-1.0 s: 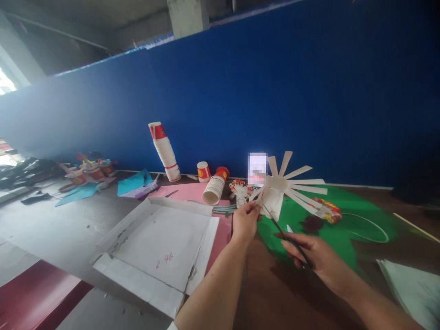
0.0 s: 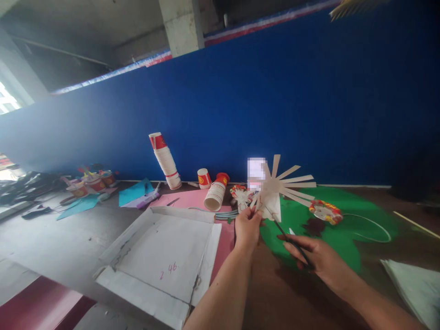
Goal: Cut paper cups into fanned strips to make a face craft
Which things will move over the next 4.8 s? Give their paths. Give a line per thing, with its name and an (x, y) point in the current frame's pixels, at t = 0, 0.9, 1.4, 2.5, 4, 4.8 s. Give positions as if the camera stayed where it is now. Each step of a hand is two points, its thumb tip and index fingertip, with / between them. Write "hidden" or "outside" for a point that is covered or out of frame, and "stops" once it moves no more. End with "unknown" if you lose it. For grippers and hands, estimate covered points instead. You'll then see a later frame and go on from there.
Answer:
white paper cup cut into fanned strips: (272, 185) (270, 185) (271, 185) (259, 185) (259, 190) (254, 192)
left hand: (261, 211)/(263, 210) (265, 212)/(264, 214) (266, 211)/(265, 212) (269, 214)/(265, 213) (275, 213)/(271, 218) (274, 215)/(272, 218)

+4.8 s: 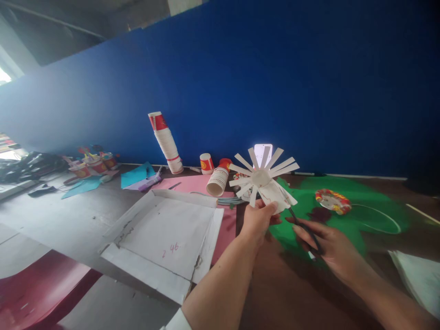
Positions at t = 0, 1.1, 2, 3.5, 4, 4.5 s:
white paper cup cut into fanned strips: (260, 178) (258, 182) (256, 182) (259, 200) stops
left hand: (280, 202)/(277, 205) (269, 199)/(270, 201) (270, 198)/(268, 204) (289, 206)/(285, 211) stops

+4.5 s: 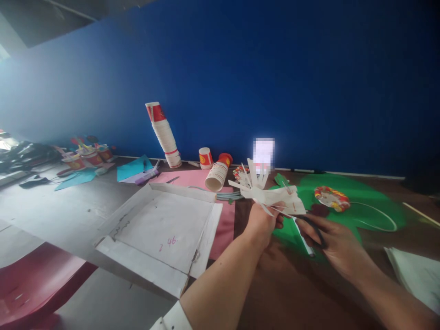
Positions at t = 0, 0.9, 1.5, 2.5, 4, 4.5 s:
white paper cup cut into fanned strips: (258, 194) (259, 196) (257, 196) (250, 174) (271, 174) (265, 176)
left hand: (288, 203)/(284, 207) (292, 202)/(286, 209) (292, 201)/(287, 200) (267, 193)/(263, 188) (274, 199)/(271, 193) (281, 201)/(275, 195)
right hand: (295, 221)/(290, 221) (293, 220)/(289, 222) (293, 220)/(289, 219) (291, 224)/(281, 220) (291, 223)/(281, 218) (293, 220)/(284, 218)

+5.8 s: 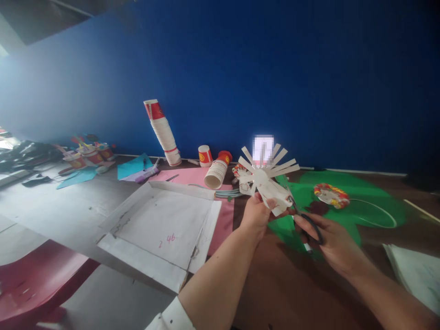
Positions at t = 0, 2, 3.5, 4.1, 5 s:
white paper cup cut into fanned strips: (260, 177) (259, 186) (262, 176) (267, 171) (275, 172)
left hand: (283, 201)/(279, 192) (284, 203)/(282, 198) (275, 199)/(274, 193) (270, 197)/(269, 192) (268, 196)/(270, 191)
right hand: (293, 217)/(292, 227) (292, 217)/(297, 230) (294, 217)/(285, 214) (292, 218)/(283, 215) (289, 220)/(290, 231)

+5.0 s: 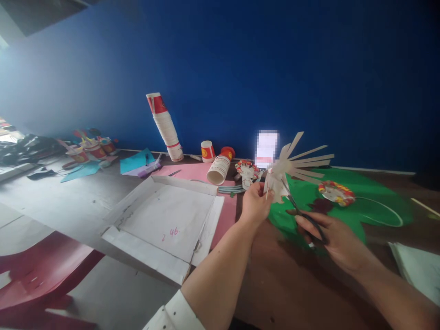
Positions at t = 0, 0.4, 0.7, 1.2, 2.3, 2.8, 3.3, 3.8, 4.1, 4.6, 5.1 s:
right hand: (294, 216)/(293, 228) (293, 216)/(289, 223) (293, 216)/(286, 218) (294, 216)/(296, 231) (292, 219)/(285, 216) (292, 220)/(284, 216) (291, 221)/(284, 216) (291, 218)/(284, 218) (290, 218)/(283, 215) (290, 218)/(283, 217) (292, 219)/(284, 219)

